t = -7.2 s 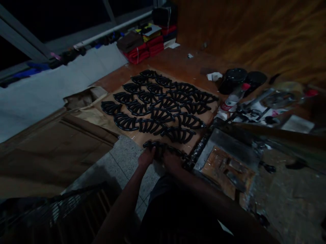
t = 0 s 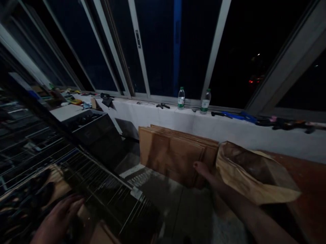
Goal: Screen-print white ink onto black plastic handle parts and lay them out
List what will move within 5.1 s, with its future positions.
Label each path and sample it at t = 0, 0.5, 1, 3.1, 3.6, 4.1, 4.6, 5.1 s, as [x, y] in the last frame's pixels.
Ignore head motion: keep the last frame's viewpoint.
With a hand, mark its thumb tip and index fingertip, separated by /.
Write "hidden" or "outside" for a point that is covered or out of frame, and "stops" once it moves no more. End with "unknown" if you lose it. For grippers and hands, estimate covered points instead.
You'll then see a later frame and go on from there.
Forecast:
flat cardboard sheet with handwriting: [171, 157] [170, 152] [163, 152] hidden outside stops
right hand: [195, 167]/[192, 167] [194, 148]/[193, 148] [187, 155]/[187, 154] unknown

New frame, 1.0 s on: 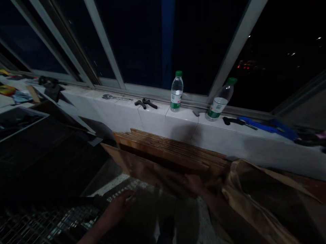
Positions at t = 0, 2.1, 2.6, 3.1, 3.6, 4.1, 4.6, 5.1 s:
flat cardboard sheet with handwriting: [150, 173] hidden outside stops

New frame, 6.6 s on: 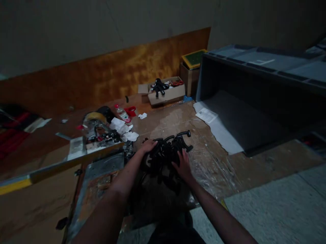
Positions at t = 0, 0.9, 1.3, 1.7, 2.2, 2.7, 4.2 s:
aluminium screen-printing frame: [59, 166] [59, 166] [59, 166] [67, 167] [107, 189] [108, 187] [113, 145]
ink squeegee: hidden [86, 141] [86, 141] [86, 141] [88, 170] [84, 201] [76, 144]
pile of black plastic handles: [164, 159] [149, 163] stops
black plastic handle: hidden [132, 172] [94, 190] [91, 192] hidden hidden hidden
left hand: [157, 141]/[156, 143] [58, 211]/[73, 207] [41, 192]/[56, 190] outside/[29, 176] [76, 202]/[83, 190] [77, 202]/[84, 190] unknown
right hand: [174, 161]/[178, 152] [138, 169]/[137, 163] [103, 192]/[100, 189] [91, 206]/[92, 200] [94, 171]/[93, 164] [96, 195]/[93, 197] [121, 181]/[124, 178]

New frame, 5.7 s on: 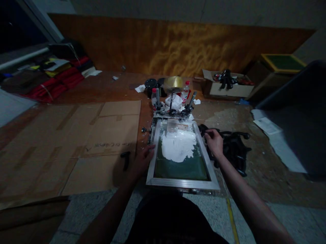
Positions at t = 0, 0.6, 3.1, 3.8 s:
ink squeegee: [174, 127] [176, 155] [176, 120] [171, 151]
left hand: [153, 150]/[155, 146] [156, 155]/[155, 149] [150, 143]/[155, 143] [156, 154]/[155, 148]
right hand: [204, 134]/[202, 130] [179, 156]/[175, 157] [200, 137]/[198, 133] [177, 156]/[173, 155]

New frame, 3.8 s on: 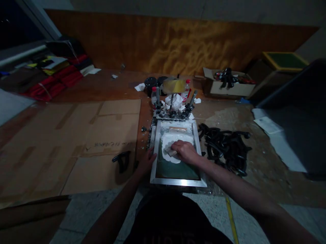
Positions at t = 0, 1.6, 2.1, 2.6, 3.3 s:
aluminium screen-printing frame: [177, 152] [206, 119] [203, 116] [178, 153] [178, 152]
ink squeegee: [172, 151] [177, 104] [177, 104] [177, 104] [171, 155]
black plastic handle: hidden [201, 160] [170, 150] hidden hidden
left hand: [156, 154]/[155, 147] [119, 162]/[118, 164] [133, 121]/[140, 124] [153, 152]/[153, 147] [155, 154]/[155, 149]
right hand: [177, 156]/[174, 155] [205, 158]/[197, 158] [175, 153]/[169, 151] [197, 131]/[197, 123] [176, 157]/[172, 154]

